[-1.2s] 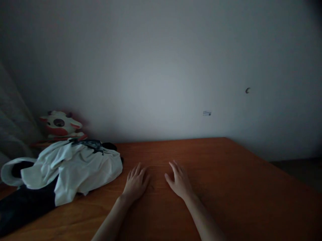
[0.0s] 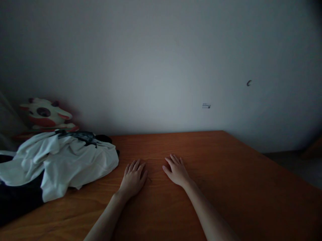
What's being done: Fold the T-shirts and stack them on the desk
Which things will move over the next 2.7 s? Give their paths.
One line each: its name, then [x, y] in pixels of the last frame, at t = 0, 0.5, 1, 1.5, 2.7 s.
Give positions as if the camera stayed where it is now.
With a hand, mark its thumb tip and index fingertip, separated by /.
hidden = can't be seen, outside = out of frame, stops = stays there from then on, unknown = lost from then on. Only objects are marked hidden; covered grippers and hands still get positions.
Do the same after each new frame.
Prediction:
left hand: [145, 171]/[145, 164] [145, 171]/[145, 163] [145, 171]/[145, 164] [132, 158]/[132, 156] [139, 161]/[143, 168]
right hand: [164, 166]/[165, 159] [164, 166]/[165, 159] [164, 166]/[165, 159] [164, 166]/[165, 160] [148, 178]/[147, 162]

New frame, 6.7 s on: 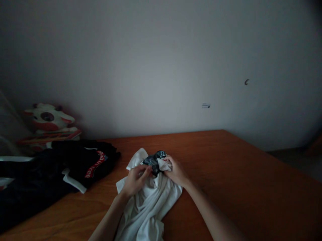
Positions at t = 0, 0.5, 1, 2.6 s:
white T-shirt with dark picture print: [151, 189] [155, 191] [158, 191] [158, 186]
left hand: [150, 167]/[151, 173] [147, 178]/[150, 170] [147, 185]/[153, 178] unknown
right hand: [164, 170]/[163, 160] [171, 164]/[175, 165] unknown

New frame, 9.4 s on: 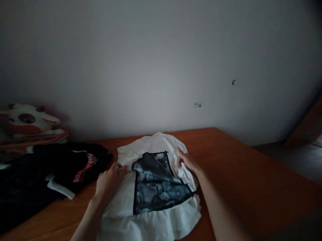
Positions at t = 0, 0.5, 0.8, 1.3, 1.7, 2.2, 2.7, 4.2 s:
white T-shirt with dark picture print: [153, 184] [154, 184] [153, 184] [154, 188] [153, 190] [153, 193] [154, 193] [153, 184]
left hand: [126, 167]/[122, 169] [121, 164]/[120, 165] [102, 158]/[105, 165] [127, 169]/[125, 168] [112, 163]/[108, 162] [124, 164]/[122, 165] [121, 171]/[121, 169] [133, 169]/[130, 162]
right hand: [177, 148]/[178, 164] [182, 154]/[184, 154] unknown

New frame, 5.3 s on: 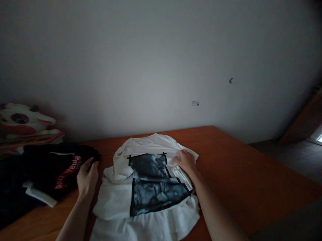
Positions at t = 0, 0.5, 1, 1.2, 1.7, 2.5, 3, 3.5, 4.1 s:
white T-shirt with dark picture print: [150, 183] [149, 184] [149, 183] [150, 183] [150, 183] [152, 183] [153, 186] [150, 180] [150, 176]
right hand: [177, 157]/[177, 154] [177, 157]/[177, 154] [177, 157]/[177, 154] [178, 157]/[177, 153] [183, 152]/[183, 150] [189, 175]/[188, 176] [199, 190]/[198, 193] [192, 210]/[185, 184] [203, 192]/[196, 184]

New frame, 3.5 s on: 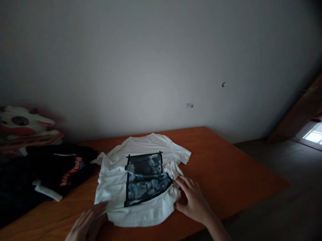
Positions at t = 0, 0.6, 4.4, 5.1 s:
white T-shirt with dark picture print: [144, 177] [144, 175] [147, 184] [148, 184]
left hand: [102, 220]/[108, 207] [95, 219]/[103, 204] [96, 221]/[93, 210] [114, 187]/[116, 191]
right hand: [178, 202]/[174, 181] [186, 187]/[182, 181] [194, 198]/[194, 201] [183, 173]/[182, 178]

